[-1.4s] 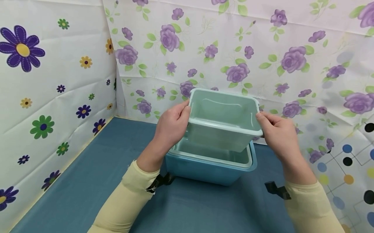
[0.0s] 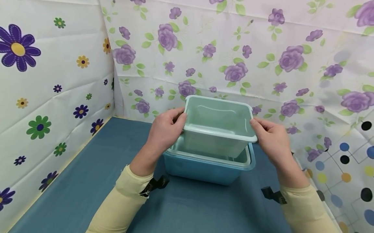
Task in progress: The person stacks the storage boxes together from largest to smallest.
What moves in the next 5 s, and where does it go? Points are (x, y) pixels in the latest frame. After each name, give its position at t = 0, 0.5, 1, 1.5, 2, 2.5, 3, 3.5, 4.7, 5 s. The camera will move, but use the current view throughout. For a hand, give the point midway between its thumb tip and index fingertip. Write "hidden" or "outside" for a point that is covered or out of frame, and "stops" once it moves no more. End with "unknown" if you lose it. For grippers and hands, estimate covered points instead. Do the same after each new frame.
small mint green storage box: (219, 125) (217, 127) (216, 130) (213, 131) (212, 133) (211, 133) (210, 134) stops
left hand: (184, 111) (184, 114) (183, 118) (181, 121) (181, 124) (180, 125) (180, 126) (180, 127) (182, 130) (182, 135)
right hand: (247, 119) (245, 122) (243, 125) (240, 128) (239, 130) (238, 131) (237, 132) (236, 133) (234, 134) (232, 137)

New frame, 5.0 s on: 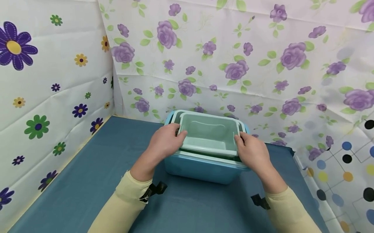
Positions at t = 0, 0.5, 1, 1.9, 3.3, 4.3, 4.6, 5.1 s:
left hand: (182, 135) (184, 132) (184, 137) (184, 138) (188, 142) (187, 139) (187, 140) (186, 134)
right hand: (232, 136) (233, 141) (232, 142) (229, 144) (223, 148) stops

